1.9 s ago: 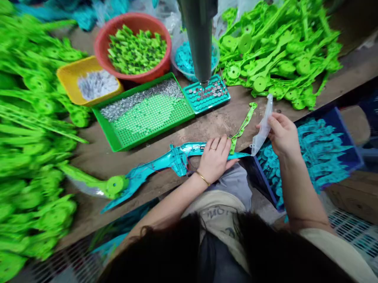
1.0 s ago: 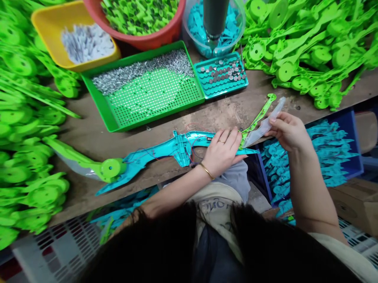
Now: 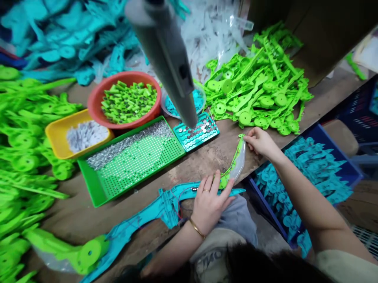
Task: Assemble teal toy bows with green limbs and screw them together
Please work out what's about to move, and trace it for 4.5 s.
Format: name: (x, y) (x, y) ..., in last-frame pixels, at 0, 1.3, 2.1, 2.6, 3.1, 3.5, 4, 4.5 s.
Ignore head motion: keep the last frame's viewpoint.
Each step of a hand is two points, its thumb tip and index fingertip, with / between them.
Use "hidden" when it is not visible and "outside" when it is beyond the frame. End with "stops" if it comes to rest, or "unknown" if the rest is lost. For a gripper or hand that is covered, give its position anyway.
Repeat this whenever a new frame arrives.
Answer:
teal toy bow body: (168, 206) (168, 207) (169, 204) (168, 206) (168, 206) (167, 197) stops
clear plastic blade insert: (239, 163) (241, 165) (241, 165) (241, 165) (241, 165) (254, 156) (256, 157) (257, 160)
green limb cover half: hidden (251, 128) (232, 164) (234, 162) (237, 161) (247, 153) (252, 152) (252, 156)
left hand: (233, 195)/(232, 180) (233, 200)/(226, 174) (222, 197)/(210, 177) (225, 194)/(226, 181) (229, 198)/(225, 184) (249, 164)/(243, 172) (244, 178)/(237, 180) (233, 184)/(223, 174)
right hand: (243, 137)/(248, 136) (237, 148)/(235, 116) (216, 191)/(215, 173) (231, 173)/(222, 155) (242, 140)/(244, 135) (253, 141)/(256, 128) (240, 158)/(244, 156) (232, 174)/(236, 166)

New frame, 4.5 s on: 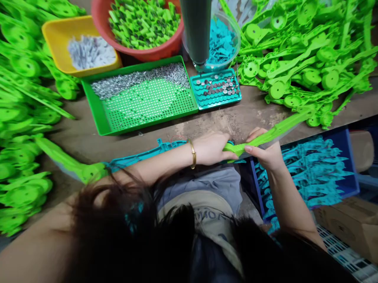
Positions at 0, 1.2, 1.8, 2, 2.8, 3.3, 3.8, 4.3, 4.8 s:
teal toy bow body: (162, 148) (162, 148) (162, 148) (162, 148) (173, 160) (175, 155) (177, 151) (164, 159) (173, 157)
clear plastic blade insert: (272, 141) (266, 143) (259, 142) (253, 145) stops
green limb cover half: (269, 135) (262, 141) (257, 135) (246, 142) stops
left hand: (238, 157)/(229, 145) (254, 160)/(234, 155) (238, 154)/(231, 152) (210, 144)/(210, 133) (134, 162)/(142, 154) (133, 160)/(139, 158) (133, 158)/(143, 155) (65, 176)/(83, 161) (113, 167)/(123, 163)
right hand: (243, 147)/(248, 141) (273, 145)/(258, 138) (276, 98)/(272, 114) (269, 110)/(272, 110) (171, 178)/(176, 170) (179, 150)/(178, 141) (147, 153)/(154, 153) (151, 157)/(153, 149) (179, 159)/(180, 150)

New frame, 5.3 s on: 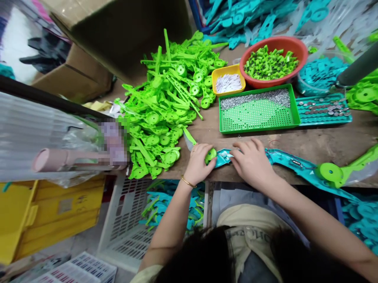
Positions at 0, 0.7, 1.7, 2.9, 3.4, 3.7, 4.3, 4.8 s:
teal toy bow body: (260, 157) (264, 158) (265, 160) (270, 162) (268, 162) (269, 160) (268, 157) (266, 155)
left hand: (214, 157)/(214, 147) (216, 159)/(223, 156) (266, 148)/(268, 148) (270, 156)/(276, 156) (269, 156)/(278, 154) (272, 157)/(277, 156) (276, 163)/(276, 161) (274, 161)/(274, 162)
right hand: (232, 156)/(232, 155) (225, 157)/(225, 155) (273, 171)/(269, 166) (292, 156)/(281, 153) (286, 160)/(279, 162) (284, 153)/(277, 152) (276, 153)/(274, 152) (274, 154)/(274, 152)

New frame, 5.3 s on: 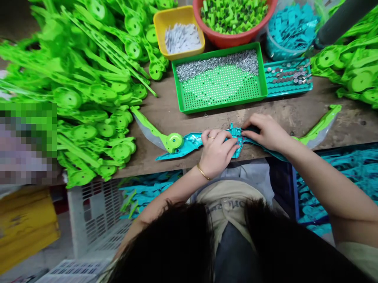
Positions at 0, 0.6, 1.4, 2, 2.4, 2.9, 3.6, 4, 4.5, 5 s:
teal toy bow body: (236, 139) (237, 140) (227, 141) (236, 140) (236, 140) (243, 136) (237, 135) (235, 139) (236, 140) (240, 138)
left hand: (239, 144)/(237, 142) (236, 141)/(236, 138) (222, 141)/(225, 139) (228, 151)/(229, 140) (230, 149)/(232, 142) (245, 132)/(244, 120) (253, 147)/(251, 138) (205, 139)/(208, 138) (208, 140)/(209, 138) (244, 141)/(242, 141)
right hand: (241, 133)/(243, 131) (246, 140)/(244, 139) (228, 137)/(227, 137) (245, 139)/(243, 138) (249, 139)/(245, 136) (255, 129)/(249, 109) (250, 127)/(248, 125) (254, 126)/(252, 125) (256, 126)/(254, 125) (253, 125)/(250, 126)

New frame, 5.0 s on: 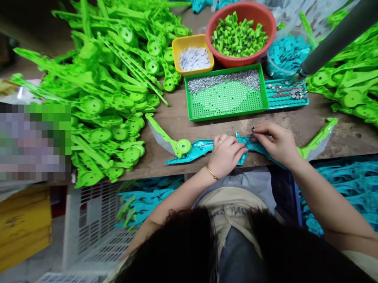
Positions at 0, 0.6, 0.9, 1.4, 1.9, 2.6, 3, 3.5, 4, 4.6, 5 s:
left hand: (247, 148)/(244, 148) (247, 144)/(247, 141) (248, 144)/(248, 144) (247, 144)/(247, 143) (246, 144)/(245, 143) (253, 146)/(250, 148) (252, 141)/(252, 142) stops
right hand: (256, 134)/(252, 134) (251, 139)/(248, 137) (252, 140)/(249, 139) (250, 139)/(246, 140) (253, 141)/(245, 138) (264, 144)/(260, 143) (261, 145)/(257, 146) (257, 144)/(257, 145) (266, 147)/(265, 147) (264, 151)/(263, 150) (267, 147)/(264, 149)

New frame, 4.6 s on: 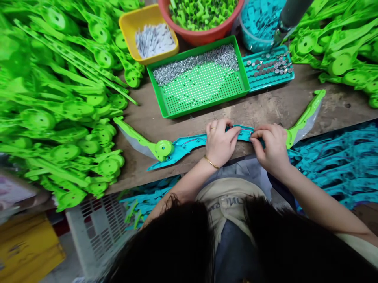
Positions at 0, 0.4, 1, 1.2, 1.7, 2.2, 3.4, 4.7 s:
left hand: (239, 131)/(240, 130) (238, 131)/(241, 131) (237, 131)/(244, 128) (235, 132)/(245, 131) (237, 131)/(243, 128) (238, 131)/(238, 132) (237, 132)/(239, 133) (238, 132)/(238, 138)
right hand: (252, 138)/(250, 138) (254, 134)/(251, 136) (255, 147)/(248, 142) (257, 151)/(252, 140) (250, 145)/(247, 133) (244, 133)/(244, 132) (245, 132)/(244, 134) (247, 129)/(246, 126)

